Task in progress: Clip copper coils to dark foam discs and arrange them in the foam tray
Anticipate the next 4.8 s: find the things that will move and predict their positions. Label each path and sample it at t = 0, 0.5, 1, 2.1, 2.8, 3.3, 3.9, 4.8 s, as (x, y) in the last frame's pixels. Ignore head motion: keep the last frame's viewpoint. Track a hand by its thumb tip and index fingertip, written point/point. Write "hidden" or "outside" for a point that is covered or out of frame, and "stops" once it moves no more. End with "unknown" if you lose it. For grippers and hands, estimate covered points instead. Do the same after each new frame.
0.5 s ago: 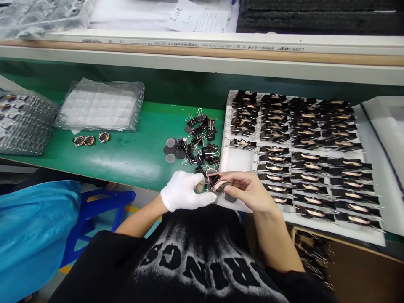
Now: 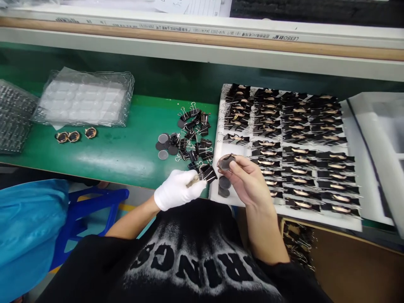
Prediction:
copper ring coil: (225, 162) (223, 163) (246, 163) (214, 173) (202, 180) (172, 186) (158, 174) (154, 169)
dark foam disc: (226, 163) (223, 164) (247, 164) (214, 175) (201, 184) (172, 185) (158, 173) (154, 168)
black binder clip: (208, 174) (212, 169) (241, 172) hidden hidden hidden hidden hidden
black binder clip: hidden hidden hidden (205, 166) (193, 169) (145, 164) stops
left hand: (203, 181)/(188, 186) (206, 177)/(193, 185) (185, 155)/(175, 162) (202, 171)/(201, 161) (184, 162)/(185, 162) (140, 148)/(135, 144) (143, 136)/(138, 134) (136, 137)/(134, 134)
right hand: (228, 163)/(225, 162) (223, 163)/(220, 162) (245, 158)/(237, 162) (209, 176)/(208, 174) (202, 184)/(198, 183) (171, 186)/(169, 185) (160, 178)/(156, 170) (154, 173)/(154, 165)

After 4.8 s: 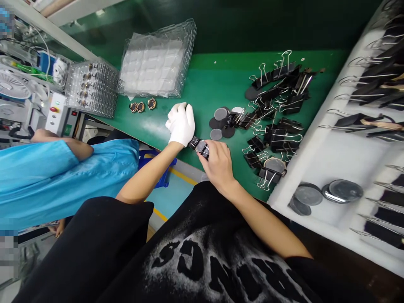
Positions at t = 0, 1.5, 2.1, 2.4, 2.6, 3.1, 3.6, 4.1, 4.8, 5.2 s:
copper ring coil: (203, 148) (374, 144) (377, 134) (371, 139) stops
black binder clip: hidden outside outside (399, 146) stops
black binder clip: (194, 143) (339, 134) (347, 128) (346, 134) stops
copper ring coil: (152, 104) (152, 104) (152, 104) (152, 104) (152, 104) (152, 104) (152, 104) (151, 104) (196, 122) (194, 120)
copper ring coil: (141, 107) (141, 107) (141, 107) (141, 107) (141, 107) (141, 107) hidden hidden (183, 125) (183, 124)
dark foam disc: (345, 190) (345, 190) (345, 190) (345, 190) (347, 186) (340, 186) (288, 185) (261, 188) (248, 189) (257, 173)
left hand: (188, 108)/(186, 104) (345, 147)/(334, 132) (345, 136)/(339, 120) (352, 137)/(348, 121) (347, 140)/(342, 115) (321, 145)/(316, 135) (149, 110)/(142, 107) (147, 99)/(133, 99) (194, 122)/(180, 108) (199, 125)/(192, 118)
right hand: (202, 152)/(203, 143) outside outside (385, 214)/(378, 200) (339, 196)/(355, 185) (336, 193)/(338, 185) (296, 190)/(297, 185) (271, 192)/(265, 190) (260, 190)/(250, 185) (264, 181)/(259, 166)

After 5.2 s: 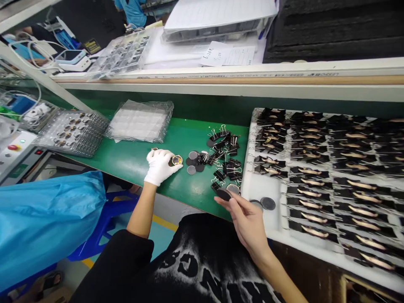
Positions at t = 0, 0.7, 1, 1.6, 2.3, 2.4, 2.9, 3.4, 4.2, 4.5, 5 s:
copper ring coil: (176, 160) (220, 193) (233, 199) (236, 196) (243, 203) (245, 205) (264, 187) (252, 186) (246, 194) (235, 195) (241, 200)
dark foam disc: (223, 194) (222, 191) (236, 197) (237, 195) (244, 206) (246, 207) (263, 187) (252, 186) (245, 197) (234, 198) (241, 202)
black binder clip: hidden hidden hidden (207, 150) (238, 192) (239, 193) (245, 188) (240, 187) (241, 205) (228, 204) (238, 209)
black binder clip: hidden hidden hidden hidden hidden hidden hidden hidden hidden (223, 182) (235, 189)
left hand: (180, 164)/(174, 159) (223, 198)/(219, 184) (214, 181)/(210, 167) (207, 149)/(206, 151) (230, 204)/(213, 193) (232, 202)/(215, 194) (235, 188)/(224, 193) (233, 189)/(223, 197) (210, 150)/(202, 160) (212, 174)/(204, 185) (230, 195)/(214, 194)
right hand: (228, 200)/(223, 190) (224, 196)/(224, 183) (233, 198)/(234, 189) (235, 195)/(235, 188) (238, 211)/(240, 202) (239, 211)/(240, 203) (267, 185)/(263, 183) (251, 184)/(249, 183) (248, 193)/(241, 187) (234, 195)/(227, 190) (240, 201)/(236, 195)

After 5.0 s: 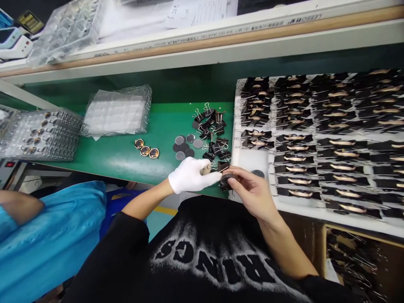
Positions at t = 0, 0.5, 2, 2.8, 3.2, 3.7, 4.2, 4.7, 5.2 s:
copper ring coil: (228, 177) (239, 174) (251, 175) (259, 151) stops
copper ring coil: (154, 152) (154, 152) (154, 152) (154, 152) (154, 152) (156, 151) (159, 150) (215, 172) (242, 173)
dark foam disc: (228, 179) (240, 175) hidden hidden hidden hidden hidden hidden hidden
black binder clip: (226, 186) (243, 189) (262, 177) (269, 152) stops
black binder clip: (222, 167) (224, 167) (239, 174) (249, 150) (246, 152) stops
dark foam disc: hidden hidden hidden (249, 177) (248, 177) (247, 179) (221, 169) (215, 171) (244, 172)
left hand: (218, 174)/(202, 176) (219, 172)/(203, 174) (239, 173)/(229, 182) (247, 155)/(243, 147) (242, 155)/(236, 139) (171, 149)/(167, 139) (164, 155)/(159, 149) (213, 174)/(212, 165) (218, 152)/(212, 144)
right hand: (228, 178)/(223, 173) (239, 172)/(236, 164) (261, 180)/(261, 167) (249, 187)/(245, 179) (245, 185)/(248, 173) (245, 182)/(249, 180) (225, 171)/(225, 165) (214, 173)/(218, 164) (244, 172)/(241, 167)

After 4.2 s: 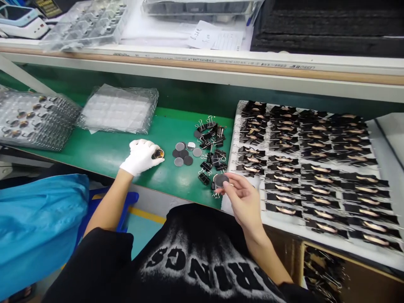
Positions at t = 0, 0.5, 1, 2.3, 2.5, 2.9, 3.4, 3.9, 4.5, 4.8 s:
copper ring coil: (158, 153) (214, 182) (240, 185) (235, 181) (232, 186) (229, 189) (229, 189) (241, 172) (268, 180) (255, 182)
dark foam disc: (220, 180) (214, 181) (241, 185) (235, 184) (232, 188) (230, 191) (230, 191) (240, 172) (269, 181) (256, 182)
black binder clip: hidden hidden hidden (239, 175) (237, 177) (232, 180) (223, 176) (226, 170) (254, 184) (248, 192)
left hand: (163, 159)/(158, 152) (212, 183)/(211, 174) (217, 163)/(212, 155) (232, 175)/(233, 163) (229, 177)/(231, 166) (225, 185)/(228, 168) (215, 174)/(216, 166) (216, 167)/(218, 164) (199, 156)/(202, 157) (206, 175)/(208, 167)
right hand: (224, 182)/(224, 176) (213, 183)/(218, 175) (241, 185)/(238, 180) (230, 186)/(227, 179) (229, 188)/(226, 182) (228, 191)/(225, 184) (231, 190)/(230, 183) (241, 173)/(241, 170) (270, 177)/(265, 176) (262, 179)/(252, 175)

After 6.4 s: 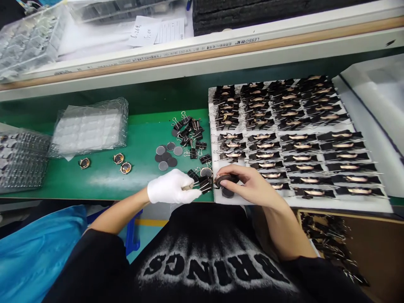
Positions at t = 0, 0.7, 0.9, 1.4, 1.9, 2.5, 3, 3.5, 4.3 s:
copper ring coil: (225, 178) (219, 190) (218, 190) (224, 167) (232, 165) stops
dark foam disc: (227, 179) (220, 193) (219, 193) hidden hidden hidden hidden hidden hidden
black binder clip: (234, 178) (229, 189) (228, 191) (232, 165) (242, 164) stops
black binder clip: (205, 184) (210, 197) (208, 196) (215, 168) (225, 166) (224, 163) stops
dark foam disc: hidden hidden hidden (230, 191) (230, 191) (227, 177) (241, 187) (260, 199) (239, 200)
left hand: (198, 191)/(179, 191) (203, 205)/(181, 200) (202, 204)/(184, 199) (219, 176)/(209, 182) (228, 170)/(223, 161) (220, 169)/(221, 164) (226, 180)/(228, 173) (229, 179)/(228, 178) (234, 181)/(232, 181)
right hand: (220, 182)/(215, 178) (217, 199)/(211, 196) (216, 199)/(211, 197) (241, 182)/(243, 175) (223, 193)/(226, 182) (230, 184)/(228, 171) (246, 185)/(237, 179) (257, 197)/(250, 187) (235, 196)/(236, 197)

